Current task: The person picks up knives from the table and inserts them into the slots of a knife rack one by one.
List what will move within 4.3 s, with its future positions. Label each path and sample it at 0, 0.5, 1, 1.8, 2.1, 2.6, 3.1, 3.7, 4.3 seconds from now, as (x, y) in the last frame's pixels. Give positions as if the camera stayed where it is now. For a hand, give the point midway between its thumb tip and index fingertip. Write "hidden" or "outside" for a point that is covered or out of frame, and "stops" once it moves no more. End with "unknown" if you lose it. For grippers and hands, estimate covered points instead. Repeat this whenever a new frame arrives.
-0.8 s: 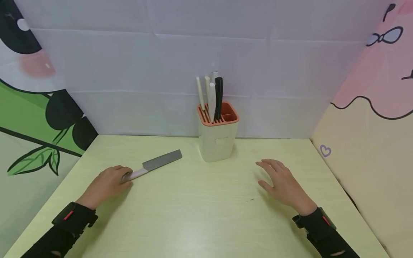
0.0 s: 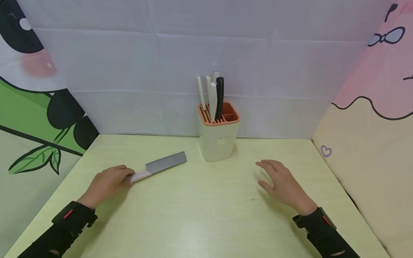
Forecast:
cleaver with pale handle: (155, 168) (180, 176) (209, 178) (233, 186) stops
left hand: (128, 181) (151, 186) (181, 186) (206, 191) (205, 191) (200, 173) (185, 162) unknown
right hand: (252, 174) (250, 173) (247, 172) (246, 172) (244, 171) (239, 173) (221, 178) (204, 187) (204, 189)

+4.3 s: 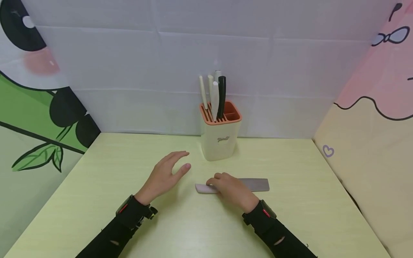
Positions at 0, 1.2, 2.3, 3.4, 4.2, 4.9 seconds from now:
cleaver with pale handle: (233, 186) (239, 165) (227, 162) (226, 162) (222, 153) (207, 88)
left hand: (183, 160) (183, 160) (186, 160) (223, 142) (219, 127) (203, 59)
right hand: (205, 188) (222, 159) (223, 151) stops

